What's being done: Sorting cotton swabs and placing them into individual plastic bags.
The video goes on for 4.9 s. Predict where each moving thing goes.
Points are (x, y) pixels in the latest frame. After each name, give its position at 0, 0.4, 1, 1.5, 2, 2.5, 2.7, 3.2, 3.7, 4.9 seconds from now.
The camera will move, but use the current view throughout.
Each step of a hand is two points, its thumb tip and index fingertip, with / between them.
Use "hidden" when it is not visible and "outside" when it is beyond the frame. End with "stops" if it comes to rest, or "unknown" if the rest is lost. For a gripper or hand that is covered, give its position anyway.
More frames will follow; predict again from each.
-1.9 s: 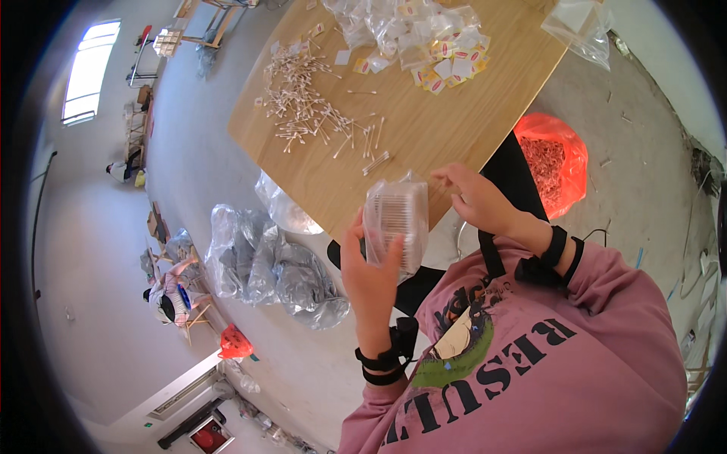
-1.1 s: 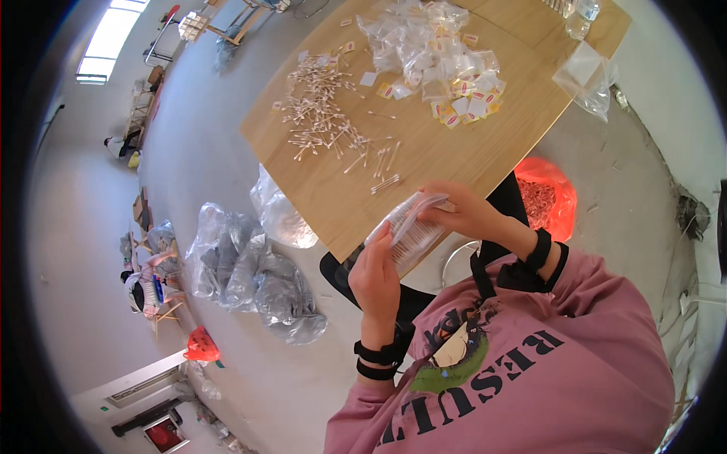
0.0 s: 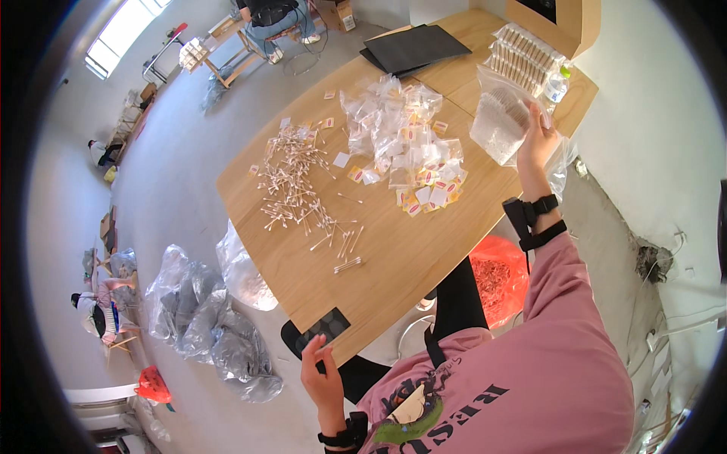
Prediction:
small empty clear zip bag: hidden hidden (465, 164) (397, 345) (365, 382) (344, 324) (330, 322) (318, 340) (313, 336) (306, 345)
left hand: (324, 351)/(318, 340) (341, 353)/(337, 342) (357, 370)/(353, 361) (373, 348)/(374, 332) (368, 372)/(374, 373) (349, 315)/(351, 319) (343, 325)/(335, 325) (333, 336)/(313, 319) (320, 344)/(304, 322) (322, 348)/(301, 332)
right hand: (533, 105)/(527, 102) (522, 111)/(527, 110) (468, 162)/(462, 150) (422, 327)/(415, 325) (375, 380)/(368, 369) (354, 314)/(353, 309) (352, 313)/(351, 308) (328, 333)/(326, 326) (376, 319)/(372, 308) (374, 323)/(369, 318)

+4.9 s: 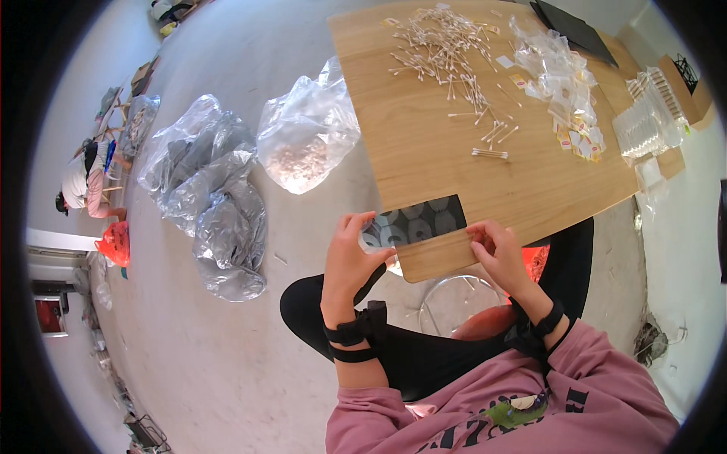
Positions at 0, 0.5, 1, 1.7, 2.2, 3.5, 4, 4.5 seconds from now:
small empty clear zip bag: (377, 235) (374, 235) (378, 237) (396, 224) hidden (397, 229) stops
left hand: (389, 251)/(372, 216) (382, 259)/(364, 221) (386, 255)/(372, 214) (413, 246)/(398, 208) (449, 164)/(438, 155) (389, 119)/(391, 124) stops
right hand: (474, 245)/(472, 234) (434, 259)/(428, 241) (411, 247)/(402, 229) (487, 225)/(480, 201) (540, 52)/(534, 31) (603, 347)/(615, 318) unknown

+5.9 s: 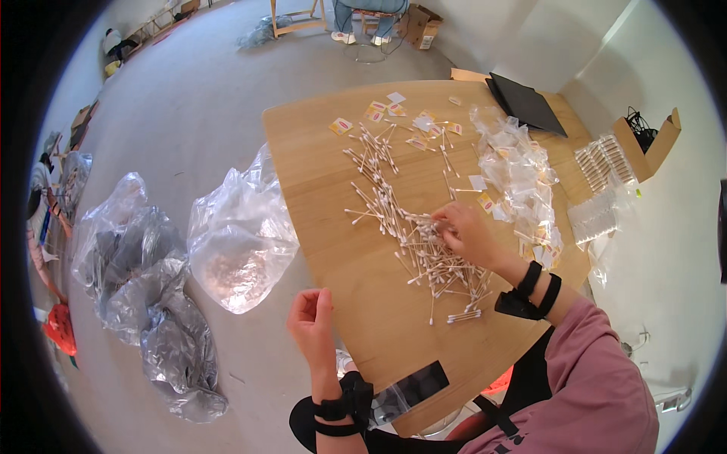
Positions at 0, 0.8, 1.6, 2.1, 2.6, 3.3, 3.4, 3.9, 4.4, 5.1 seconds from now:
loose pile of cotton swabs: (418, 233) (423, 236) (423, 236) (423, 236) (422, 235) (431, 247) stops
small bunch of cotton swabs: (463, 316) (463, 316) (463, 316) (463, 316) (463, 316) (462, 318) (465, 315) (472, 336) (465, 318) (462, 349)
right hand: (447, 227)/(441, 216) (445, 138)/(444, 128) (426, 136)/(427, 128) (394, 120)/(397, 119) (374, 182)/(365, 167) (478, 333)/(465, 323) (481, 323)/(471, 313) (476, 334)/(475, 324) (473, 311)/(469, 304) (473, 338)/(469, 332)

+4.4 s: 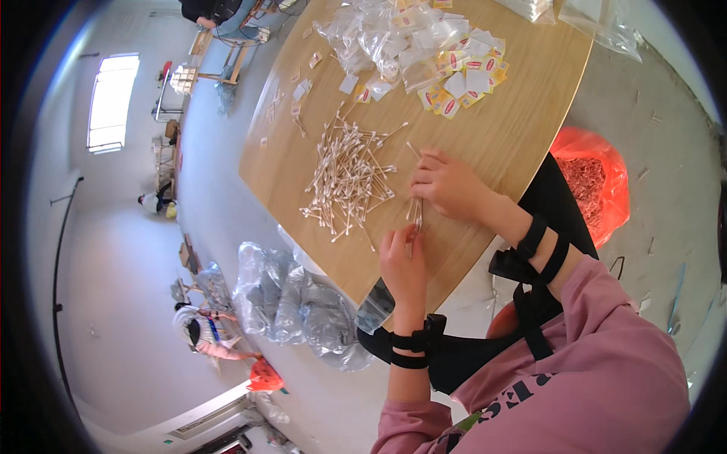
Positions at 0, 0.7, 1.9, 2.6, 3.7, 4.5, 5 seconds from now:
small bunch of cotton swabs: (415, 212) (419, 247) (428, 244) (425, 235) (407, 242) (417, 229) (413, 249)
left hand: (421, 237)/(413, 230) (419, 257)/(407, 249) (420, 269)/(417, 268) (405, 206)/(388, 197) (407, 246)/(382, 237) (420, 250)/(411, 244) (418, 267)/(406, 258)
right hand: (430, 197)/(416, 195) (433, 229)/(419, 226) (461, 199)/(455, 198) (437, 233)/(429, 227) (435, 237)/(397, 219) (439, 202)/(429, 202) (424, 171)/(422, 169)

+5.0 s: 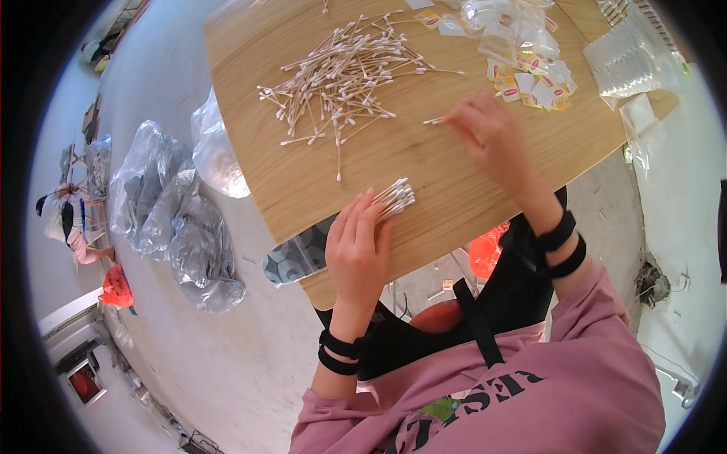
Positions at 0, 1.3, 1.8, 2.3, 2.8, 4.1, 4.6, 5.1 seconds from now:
small bunch of cotton swabs: (392, 200) (400, 212) (397, 212) (397, 201) (401, 210) (393, 212) stops
left hand: (385, 224)/(380, 208) (431, 237)/(382, 191) (420, 235)/(371, 189) (435, 228)/(374, 178) (447, 243)/(377, 188) (349, 254)/(312, 216) (341, 247)/(321, 213) (374, 236)/(331, 205)
right hand: (458, 127)/(459, 125) (578, 197)/(582, 195) (573, 226)/(574, 223) (481, 217)/(480, 204) (463, 211)/(461, 198) (410, 241)/(414, 180) (426, 207)/(426, 159) (431, 211)/(417, 164)

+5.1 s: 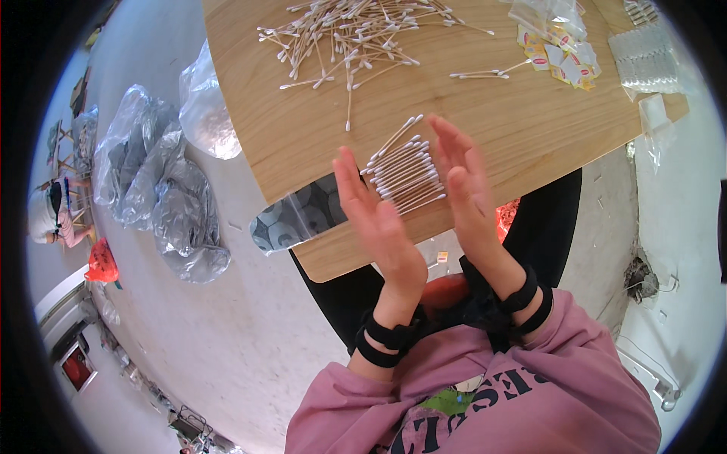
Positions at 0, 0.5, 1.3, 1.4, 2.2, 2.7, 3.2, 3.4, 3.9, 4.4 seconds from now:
small bunch of cotton swabs: (403, 173) (405, 174) (413, 170) (414, 169) (410, 186) (411, 169) (399, 145) (401, 136) stops
left hand: (391, 196)/(336, 160) (395, 177)/(354, 124) (460, 200)/(400, 140) (463, 205)/(401, 142) (467, 232)/(396, 163) (460, 212)/(393, 140) (453, 183)/(380, 116) (452, 175)/(378, 109) stops
right hand: (461, 171)/(440, 120) (453, 143)/(448, 99) (453, 161)/(436, 134) (461, 181)/(445, 158) (506, 223)/(501, 226) (478, 171)/(467, 160) (487, 238)/(475, 235) (494, 276)/(486, 273) (516, 165)/(513, 150) (498, 163)/(499, 151)

